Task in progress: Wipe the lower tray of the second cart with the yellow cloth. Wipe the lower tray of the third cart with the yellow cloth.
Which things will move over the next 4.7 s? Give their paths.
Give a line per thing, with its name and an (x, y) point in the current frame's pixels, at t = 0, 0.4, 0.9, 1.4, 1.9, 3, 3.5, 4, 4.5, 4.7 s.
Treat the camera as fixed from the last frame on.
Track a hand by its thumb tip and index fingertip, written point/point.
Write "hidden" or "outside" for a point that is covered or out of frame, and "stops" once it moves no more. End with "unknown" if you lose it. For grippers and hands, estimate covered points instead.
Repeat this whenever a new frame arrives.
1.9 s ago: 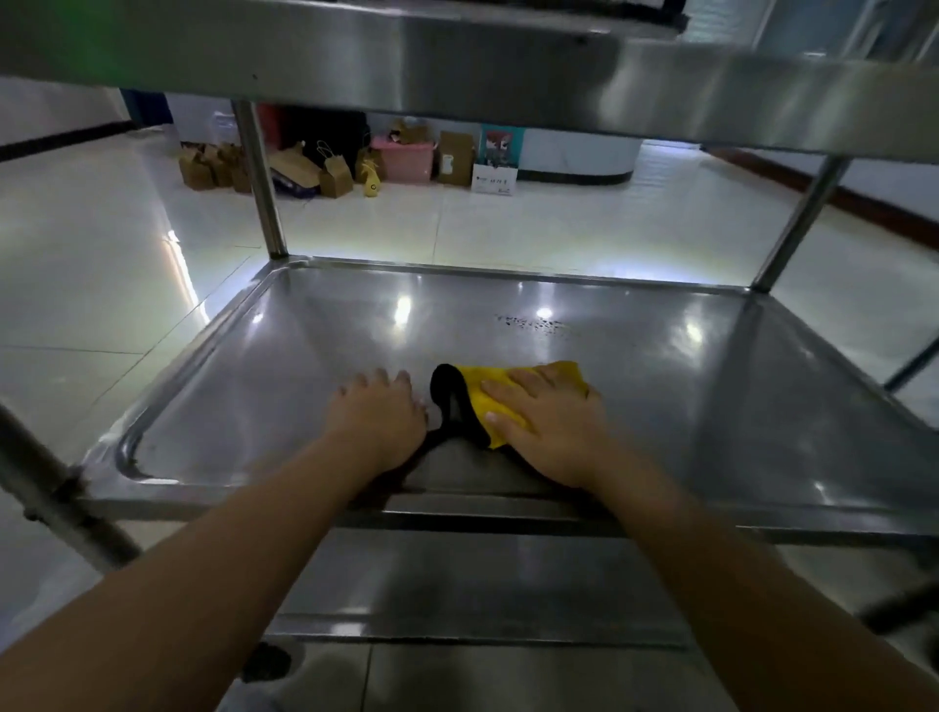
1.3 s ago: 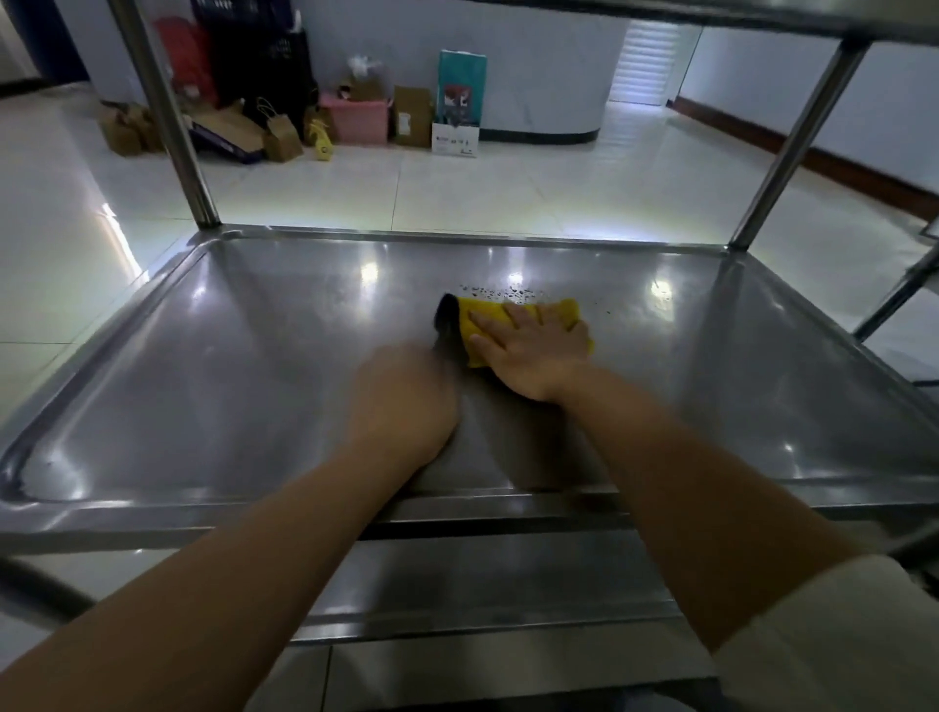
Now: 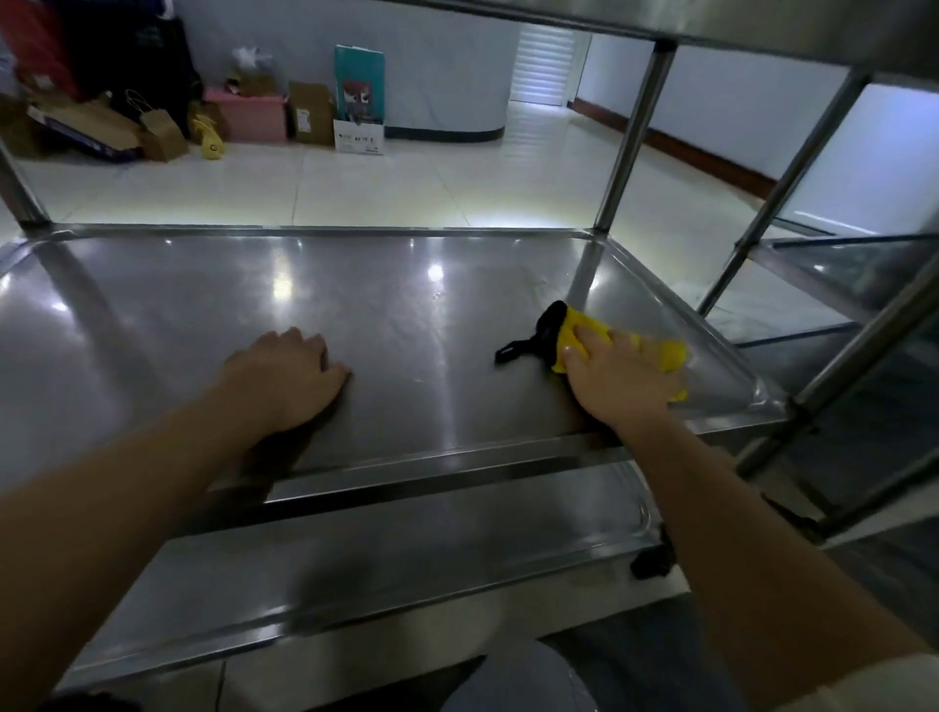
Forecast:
yellow cloth with black trim: (609, 349) (499, 326) (663, 319) (577, 416) (462, 588) (236, 587) (379, 534) (235, 550) (217, 521) (152, 537)
left hand: (346, 359)/(318, 364) (433, 370)/(406, 337) (446, 359)/(415, 327) (434, 357)/(398, 347) (299, 577)/(317, 538) (178, 630)/(134, 578) (151, 649)/(134, 589) (149, 649)/(123, 591) (201, 649)/(134, 593) (196, 646)/(131, 593)
right hand: (574, 343)/(583, 330) (483, 335)/(478, 306) (620, 319)/(635, 303) (557, 449)/(552, 392) (484, 643)/(449, 593) (199, 630)/(195, 583) (355, 567)/(359, 526) (221, 581)/(216, 542) (185, 553)/(188, 515) (135, 569)/(125, 535)

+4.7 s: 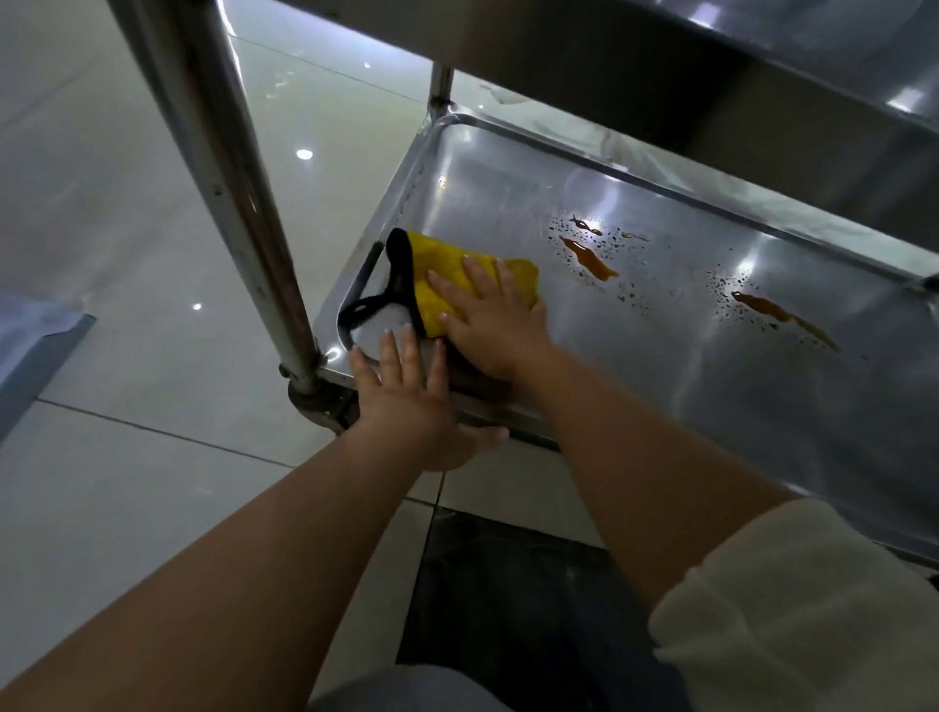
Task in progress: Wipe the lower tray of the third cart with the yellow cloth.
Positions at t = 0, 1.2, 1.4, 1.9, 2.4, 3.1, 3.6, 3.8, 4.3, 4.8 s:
yellow cloth with black trim: (461, 285) (851, 396) (885, 407) (881, 410) (904, 422) (835, 385) (515, 284) (506, 275) (688, 370) outside
left hand: (503, 425)/(433, 335) (618, 399)/(528, 335) (663, 399)/(570, 344) (797, 474)/(686, 379) (810, 472)/(697, 378) (577, 391)/(485, 309) (561, 393)/(472, 312) (585, 389)/(470, 309) (565, 428)/(500, 365) unknown
right hand: (439, 311)/(432, 269) (827, 417)/(830, 378) (842, 412)/(847, 381) (859, 437)/(856, 397) (883, 436)/(875, 395) (777, 376)/(807, 357) (481, 315)/(477, 272) (486, 306)/(477, 266) (691, 412)/(676, 370) outside

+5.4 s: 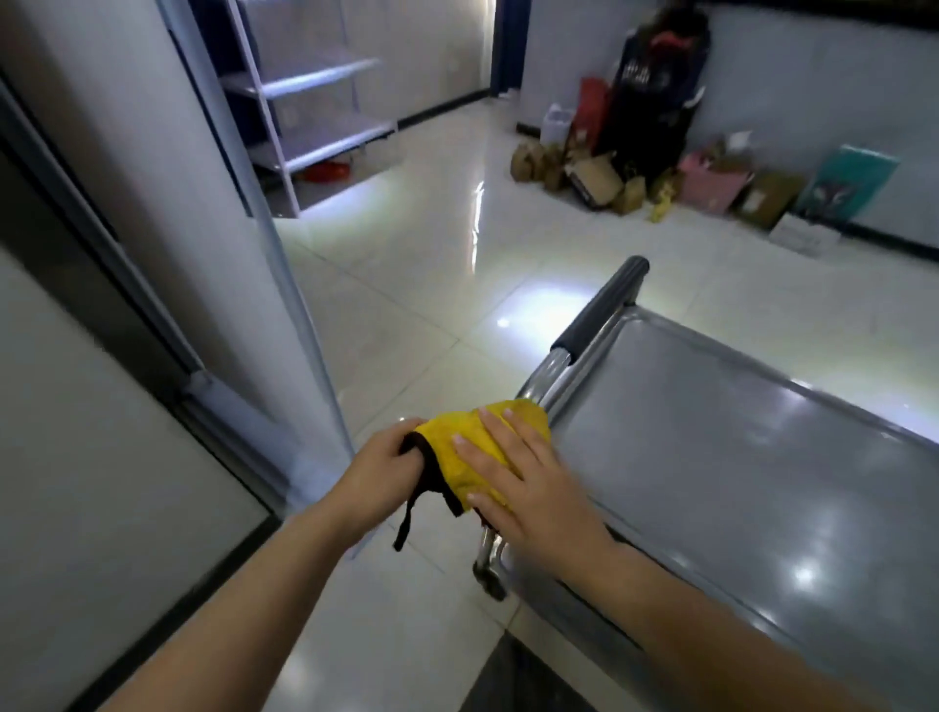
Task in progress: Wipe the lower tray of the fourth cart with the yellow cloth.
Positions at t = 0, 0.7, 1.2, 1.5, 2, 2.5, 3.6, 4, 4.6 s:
yellow cloth with black trim: (478, 449) (515, 238) (670, 205) (701, 269) (706, 292) (723, 256) (887, 262) outside (913, 374)
left hand: (425, 448)/(450, 444) (496, 212)/(519, 228) (600, 178)/(622, 159) (634, 207)/(660, 197) (666, 237)/(701, 224) (674, 209)/(704, 205) (866, 218)/(904, 224) outside outside
right hand: (472, 486)/(460, 432) (510, 266)/(532, 191) (681, 243)/(685, 174) (705, 297)/(726, 243) (695, 318)/(725, 277) (718, 274)/(747, 238) (871, 275)/(914, 253) (926, 321)/outside (891, 365)/(935, 384)

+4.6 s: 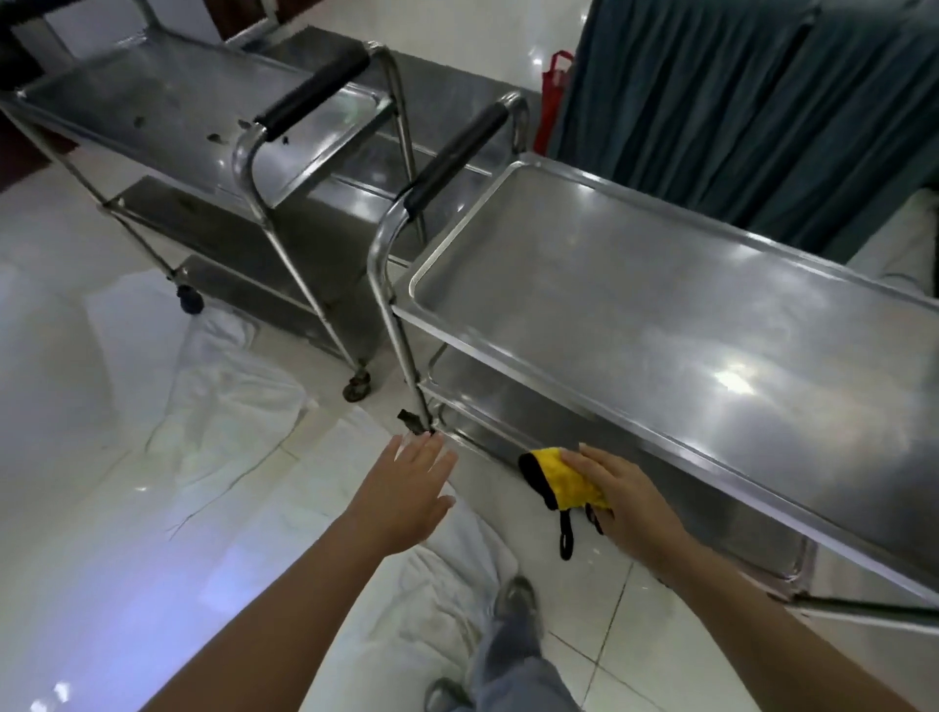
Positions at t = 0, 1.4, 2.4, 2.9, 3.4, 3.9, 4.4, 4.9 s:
yellow cloth with black trim: (566, 479) (522, 469) (484, 405) (514, 418) (521, 396) (557, 465) (571, 434) (598, 503)
left hand: (455, 489)/(456, 440) (483, 446)/(471, 419) (484, 452)/(462, 408) (490, 451)/(468, 407) (496, 451)/(471, 407) (502, 454)/(485, 408) (537, 476)/(536, 443) (544, 480)/(537, 437)
right hand: (580, 503)/(563, 448) (513, 484)/(523, 458) (476, 409)/(474, 393) (506, 424)/(507, 408) (511, 399)/(513, 385) (547, 468)/(553, 454) (560, 436)/(564, 421) (587, 508)/(596, 490)

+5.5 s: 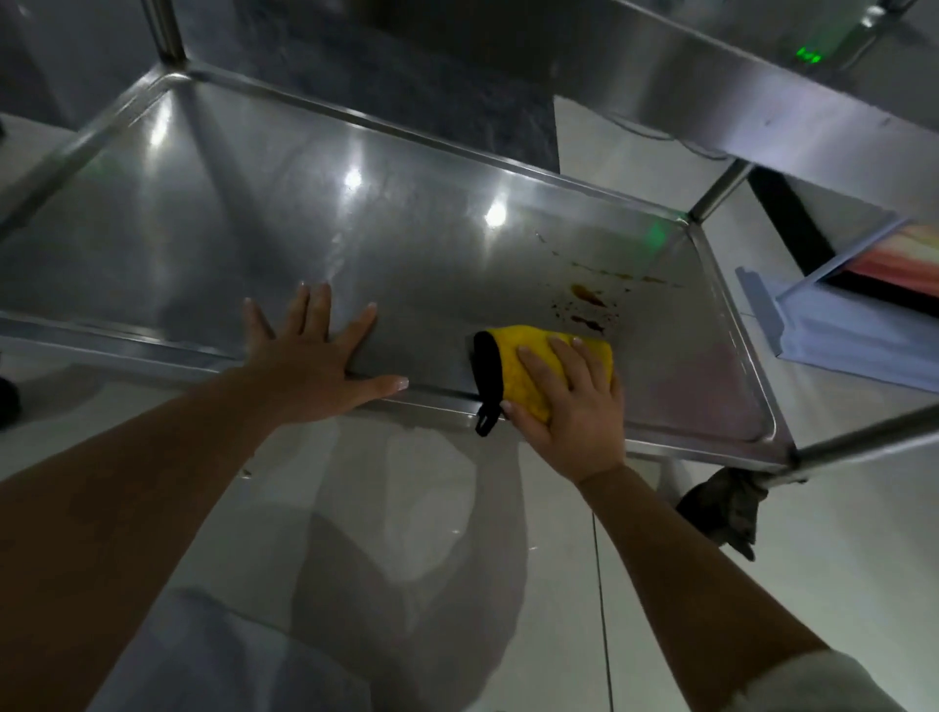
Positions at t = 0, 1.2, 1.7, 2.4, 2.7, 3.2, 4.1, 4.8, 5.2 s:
yellow cloth with black trim: (543, 374) (526, 328) (627, 320) (623, 277) (592, 311) (534, 339) (466, 288) (535, 322) (638, 324)
left hand: (403, 377)/(372, 299) (375, 346)/(356, 275) (402, 318)/(326, 274) (428, 339)/(399, 277) (429, 339)/(400, 278) (465, 360)/(455, 283) (439, 247)/(454, 242) (425, 310)/(404, 264) (422, 315)/(398, 269)
right hand: (504, 399)/(525, 356) (484, 345)/(498, 309) (592, 323)/(612, 299) (591, 285)/(606, 260) (570, 336)/(586, 292) (586, 358)/(561, 321) (515, 309)/(516, 301) (474, 350)/(471, 301) (577, 316)/(612, 285)

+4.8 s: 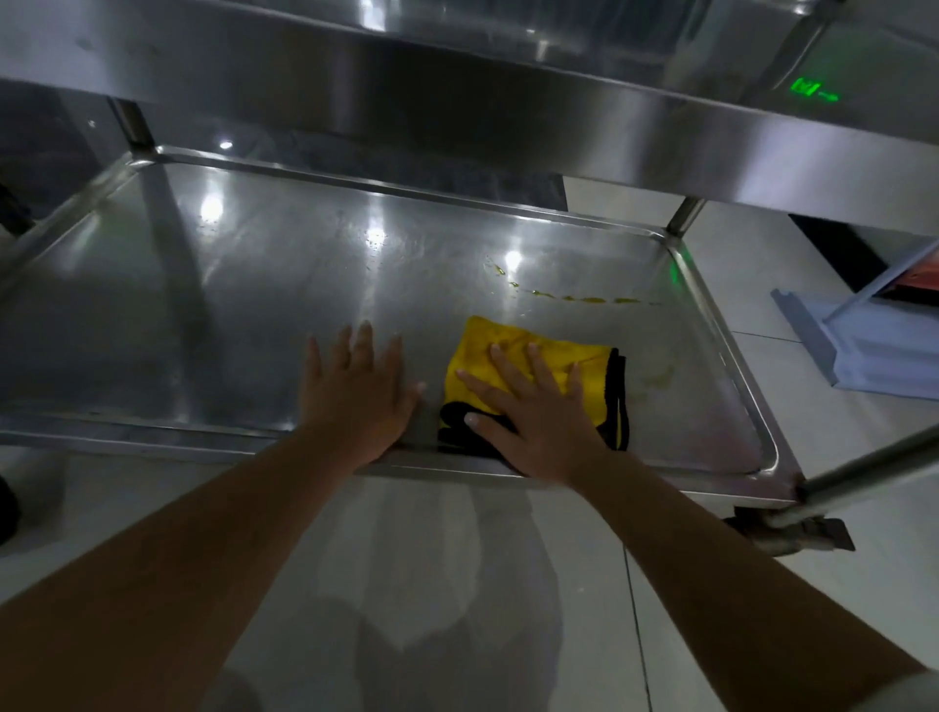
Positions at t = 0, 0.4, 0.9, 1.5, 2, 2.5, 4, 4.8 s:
yellow cloth with black trim: (534, 388) (655, 377) (687, 374) (479, 279) (632, 304) (460, 372) (74, 325) (85, 267)
left hand: (417, 380)/(396, 332) (414, 387)/(390, 338) (415, 387)/(384, 342) (416, 377)/(386, 335) (415, 382)/(387, 337) (356, 373)/(346, 354) outside (30, 372)/(8, 319)
right hand: (469, 424)/(464, 369) (584, 374)/(623, 333) (641, 366)/(660, 329) (421, 289)/(422, 265) (571, 294)/(606, 279) (429, 432)/(413, 383) (52, 386)/(51, 342) (78, 314)/(70, 272)

